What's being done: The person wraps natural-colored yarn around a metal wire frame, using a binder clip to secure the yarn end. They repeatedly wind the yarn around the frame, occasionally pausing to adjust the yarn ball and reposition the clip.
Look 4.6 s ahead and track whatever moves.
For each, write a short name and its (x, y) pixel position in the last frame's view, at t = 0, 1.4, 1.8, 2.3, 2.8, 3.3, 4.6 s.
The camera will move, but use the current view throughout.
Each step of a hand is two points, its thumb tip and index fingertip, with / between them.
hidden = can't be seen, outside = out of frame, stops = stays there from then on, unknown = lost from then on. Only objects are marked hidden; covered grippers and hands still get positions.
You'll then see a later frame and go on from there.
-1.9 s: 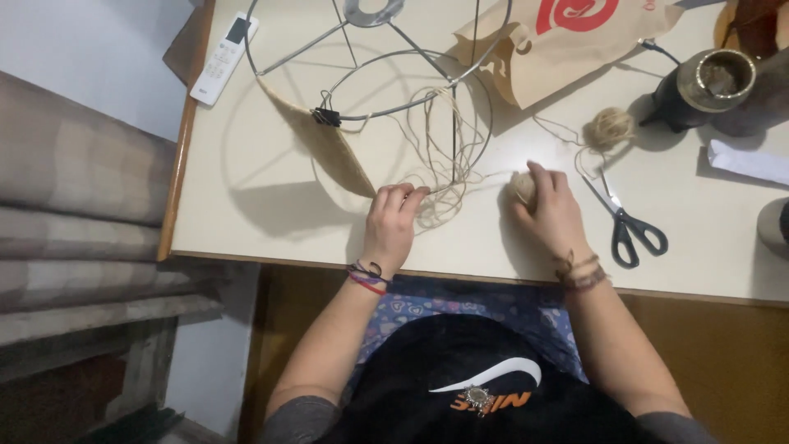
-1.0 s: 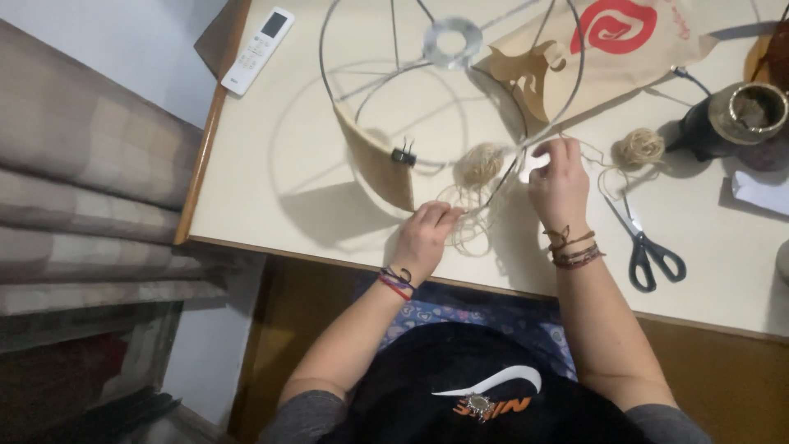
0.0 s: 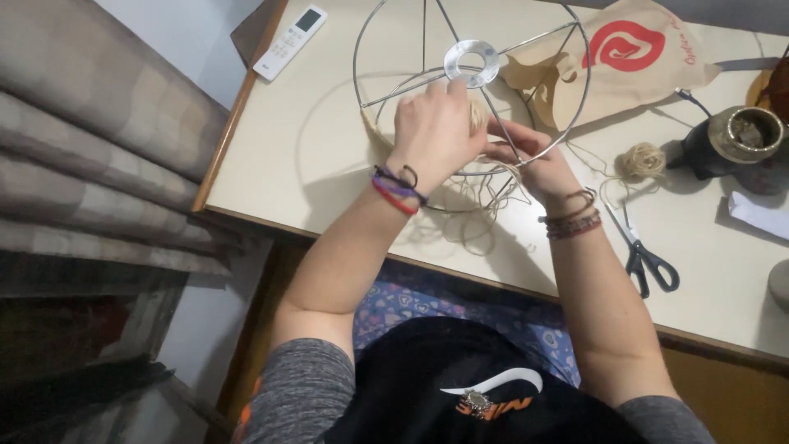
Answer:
large ball of natural twine: (472, 121) (558, 268) (600, 247) (620, 240) (521, 205) (471, 144) (477, 146)
metal wire lampshade frame: (462, 101) (462, 101) (462, 101) (461, 106) (450, 81) (462, 90) (465, 104)
left hand: (490, 130)/(461, 99) (519, 253)/(520, 257) (499, 266)/(502, 255) (455, 219)/(464, 208) (450, 182)/(463, 181) (453, 200)/(460, 198) (485, 178)/(470, 155)
right hand: (492, 151)/(488, 121) (550, 281)/(536, 241) (607, 246)/(593, 220) (646, 238)/(624, 217) (504, 213)/(519, 183) (456, 176)/(482, 121) (469, 175)/(462, 126)

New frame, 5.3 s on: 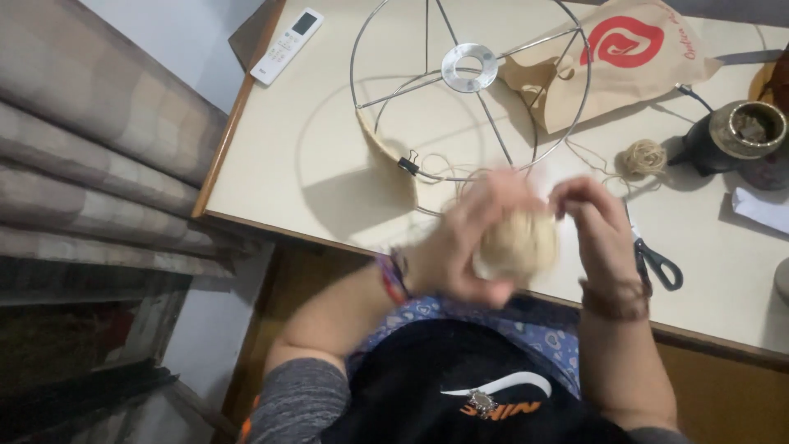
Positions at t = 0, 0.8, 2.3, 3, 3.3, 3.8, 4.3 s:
large ball of natural twine: (515, 244) (480, 273) (506, 276) (458, 253) (486, 268) (510, 262) (473, 257)
left hand: (522, 281)/(539, 197) (458, 278)/(518, 234) (509, 277)/(545, 253) (463, 252)/(473, 238) (493, 267)/(504, 226) (520, 265)/(524, 242) (477, 262)/(494, 245)
right hand: (563, 201)/(549, 199) (582, 268)/(575, 289) (548, 257)/(545, 258) (634, 211)/(635, 205) (617, 231)/(621, 193) (503, 288)/(511, 236) (496, 245)/(501, 195)

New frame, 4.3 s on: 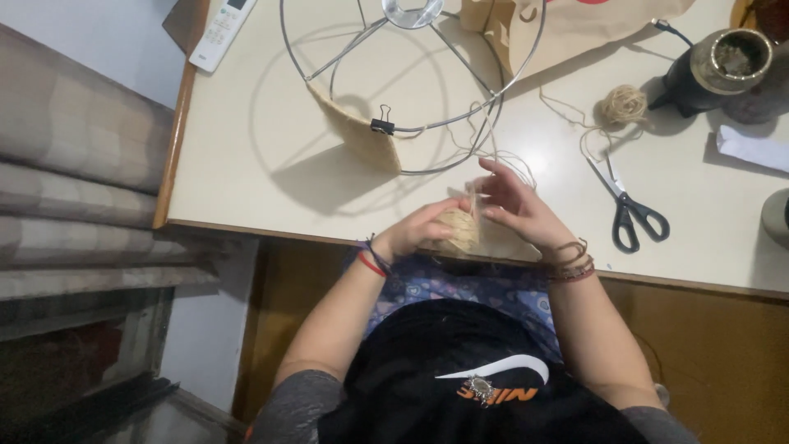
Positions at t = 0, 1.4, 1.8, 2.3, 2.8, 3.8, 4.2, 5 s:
large ball of natural twine: (455, 231) (508, 226) (507, 240) (495, 285) (518, 232) (516, 244) (502, 243) (535, 255)
left hand: (460, 237)/(476, 215) (469, 236)/(485, 233) (476, 251)/(486, 246) (481, 269)/(500, 261) (489, 297)/(493, 294) (477, 280)/(485, 281) (487, 287)/(504, 273) (474, 233)/(467, 232)
right hand: (478, 215)/(478, 160) (493, 246)/(507, 201) (502, 262)/(515, 217) (494, 299)/(503, 246) (512, 280)/(533, 227) (515, 286)/(527, 232) (501, 268)/(515, 226) (536, 276)/(529, 224)

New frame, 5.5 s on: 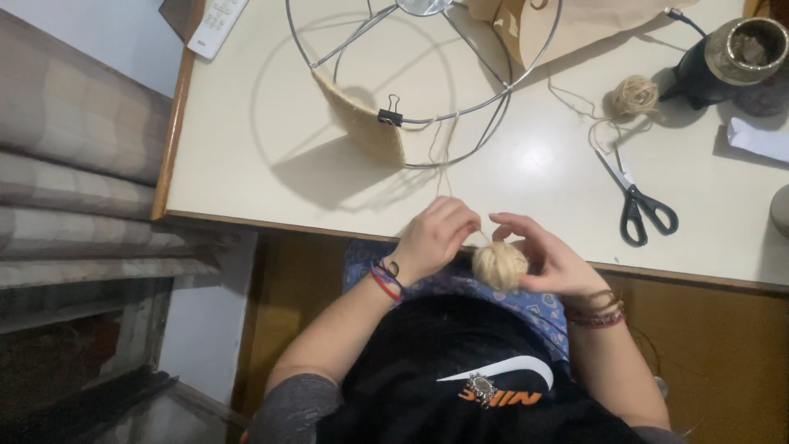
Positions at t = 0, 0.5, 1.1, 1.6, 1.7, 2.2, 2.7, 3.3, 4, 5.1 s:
large ball of natural twine: (499, 265) (510, 214) (462, 147) (450, 156) (449, 151) (437, 104) (454, 49) (490, 236) (575, 196) (439, 86)
metal wire lampshade frame: (423, 53) (424, 53) (422, 33) (427, 55) (426, 56) (424, 51) (424, 51) (424, 51) (423, 58) (426, 46)
left hand: (479, 228)/(478, 223) (427, 178)/(433, 160) (444, 162)/(446, 155) (429, 187)/(435, 176) (432, 191)/(438, 179) (439, 110)/(424, 68) (472, 86)/(456, 17) (498, 263)/(491, 213) (439, 194)/(447, 184) (437, 178)/(441, 173)
right hand: (508, 283)/(491, 224) (509, 230)/(513, 193) (469, 160)/(492, 123) (469, 141)/(462, 113) (456, 145)/(440, 118) (441, 130)/(419, 92) (467, 86)/(453, 62) (480, 260)/(475, 196) (550, 192)/(574, 174) (518, 177)/(501, 163)

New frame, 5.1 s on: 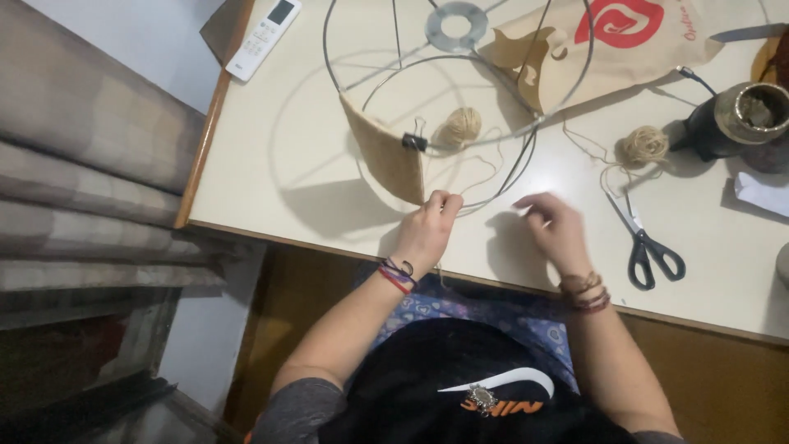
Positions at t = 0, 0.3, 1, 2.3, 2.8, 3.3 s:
large ball of natural twine: (462, 126) (462, 126) (463, 121) (537, 266) (493, 290) (547, 262)
metal wire lampshade frame: (450, 89) (452, 96) (452, 106) stops
left hand: (452, 210)/(456, 206) (447, 215)/(453, 211) (478, 133)/(441, 114) (506, 246)/(514, 257) (458, 281)/(465, 249) (450, 274)/(438, 261)
right hand: (529, 214)/(514, 200) (483, 133)/(485, 106) (461, 158)/(447, 95) (519, 276)/(519, 240) (473, 289)/(469, 278) (567, 265)/(527, 223)

